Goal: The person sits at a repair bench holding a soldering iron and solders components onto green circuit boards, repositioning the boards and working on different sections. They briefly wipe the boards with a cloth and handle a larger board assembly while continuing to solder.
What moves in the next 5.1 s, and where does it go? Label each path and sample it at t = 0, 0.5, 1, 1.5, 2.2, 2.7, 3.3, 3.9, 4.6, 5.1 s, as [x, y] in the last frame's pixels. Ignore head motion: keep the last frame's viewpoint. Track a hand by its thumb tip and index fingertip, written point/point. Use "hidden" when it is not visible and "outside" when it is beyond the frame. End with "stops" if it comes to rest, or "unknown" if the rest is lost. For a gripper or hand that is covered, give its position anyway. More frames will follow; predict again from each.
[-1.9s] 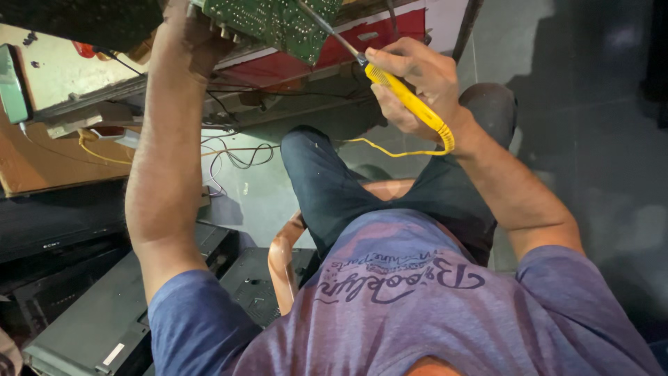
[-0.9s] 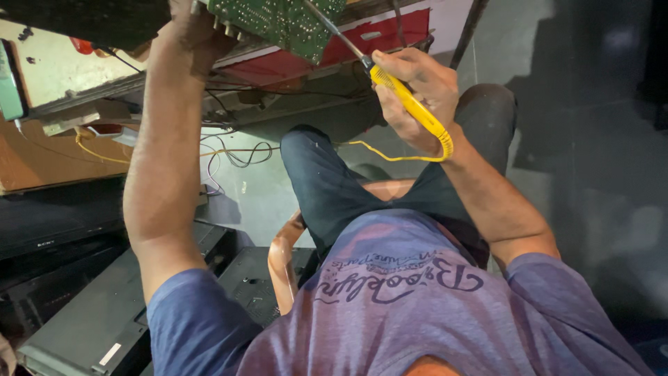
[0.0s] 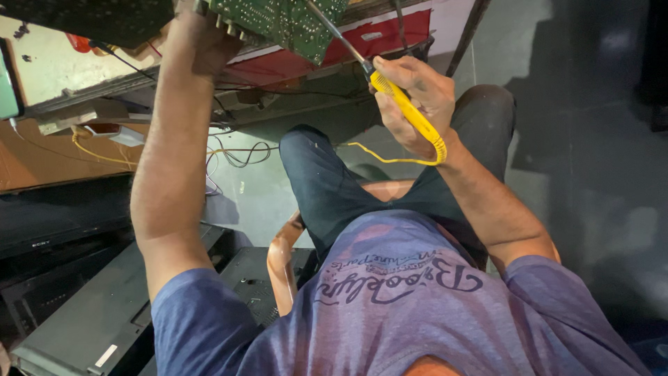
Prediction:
yellow soldering iron: [390, 89] [392, 90] [391, 92] [391, 92] [393, 96] [390, 94] [380, 97] [398, 82] [405, 52] [435, 9]
right hand: [383, 88]/[379, 61] [384, 89]/[380, 64] [382, 95]/[377, 67] [384, 92]/[379, 67] [384, 97]/[379, 70] [382, 94]/[375, 66] [371, 103]/[369, 72] [399, 84]/[383, 54] [412, 54]/[390, 29] [428, 14]/outside

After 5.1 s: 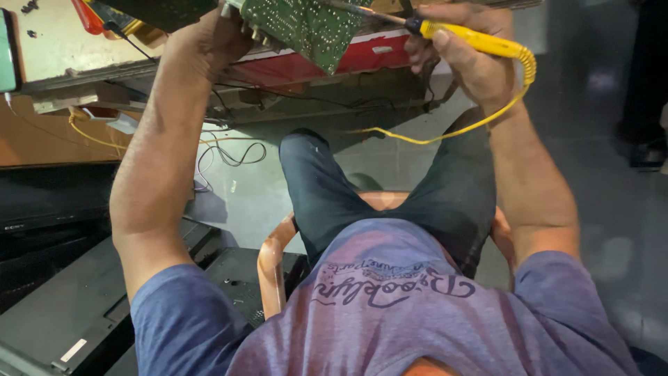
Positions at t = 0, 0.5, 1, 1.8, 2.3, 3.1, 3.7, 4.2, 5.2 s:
yellow soldering iron: [449, 33] [463, 7] [443, 50] [430, 63] [421, 75] [421, 72] [422, 72] [423, 75] [426, 67]
right hand: [443, 38]/[428, 19] [452, 11]/[439, 15] [430, 57]/[426, 38] [427, 61]/[409, 50] [416, 72]/[400, 59] [424, 73]/[410, 57] [423, 73]/[410, 57] [425, 73]/[412, 59] [420, 65]/[403, 51]

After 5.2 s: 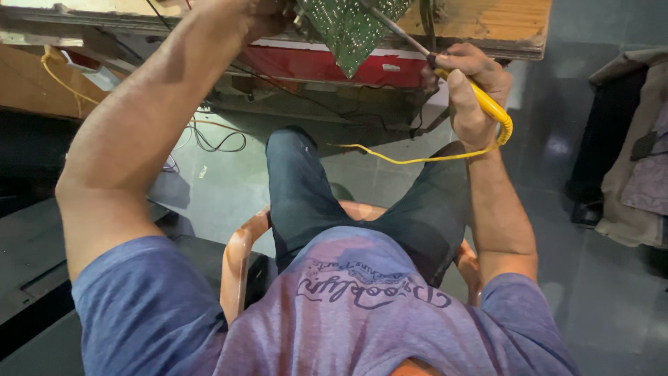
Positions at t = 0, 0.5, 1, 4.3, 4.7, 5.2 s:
yellow soldering iron: [457, 79] [451, 86] [443, 90] hidden hidden hidden
right hand: [454, 76]/[439, 62] [451, 81]/[439, 68] [447, 85]/[436, 72] [214, 125]/[193, 113] [326, 178]/[311, 149] [560, 171]/[565, 164]

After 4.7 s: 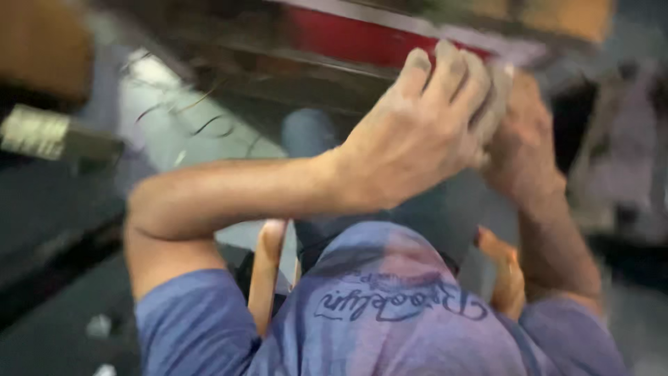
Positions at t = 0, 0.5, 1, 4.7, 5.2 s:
left hand: [463, 123]/[486, 62] [629, 137]/[651, 106] outside outside outside
right hand: [473, 136]/[480, 98] [638, 148]/[637, 143] outside unknown

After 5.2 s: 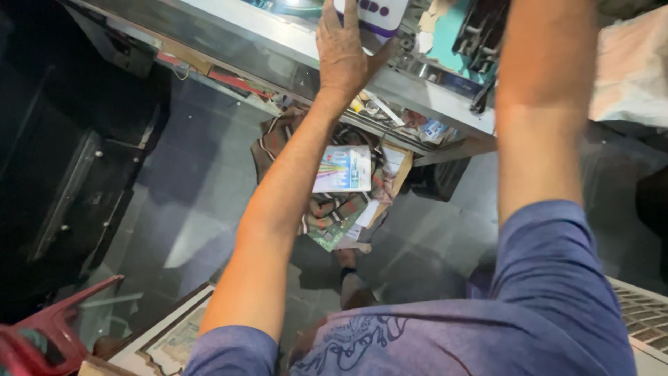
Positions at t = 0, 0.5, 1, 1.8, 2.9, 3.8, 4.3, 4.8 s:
grey towel: hidden hidden [337, 185] [235, 318] outside outside outside outside
left hand: [393, 38]/outside [383, 60]/[358, 21] [346, 198]/[341, 166] [249, 328]/[248, 311] outside unknown

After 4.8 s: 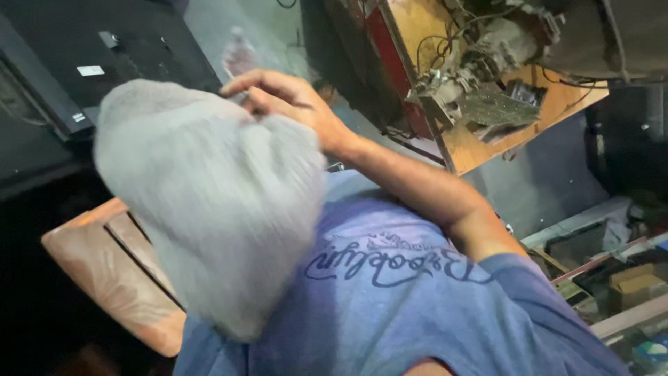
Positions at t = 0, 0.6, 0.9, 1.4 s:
grey towel: [214, 198] [250, 131] [276, 104] [296, 20]
right hand: [255, 93]/[234, 90] outside/[291, 10] [335, 50]/[316, 43] [349, 54]/[342, 24]

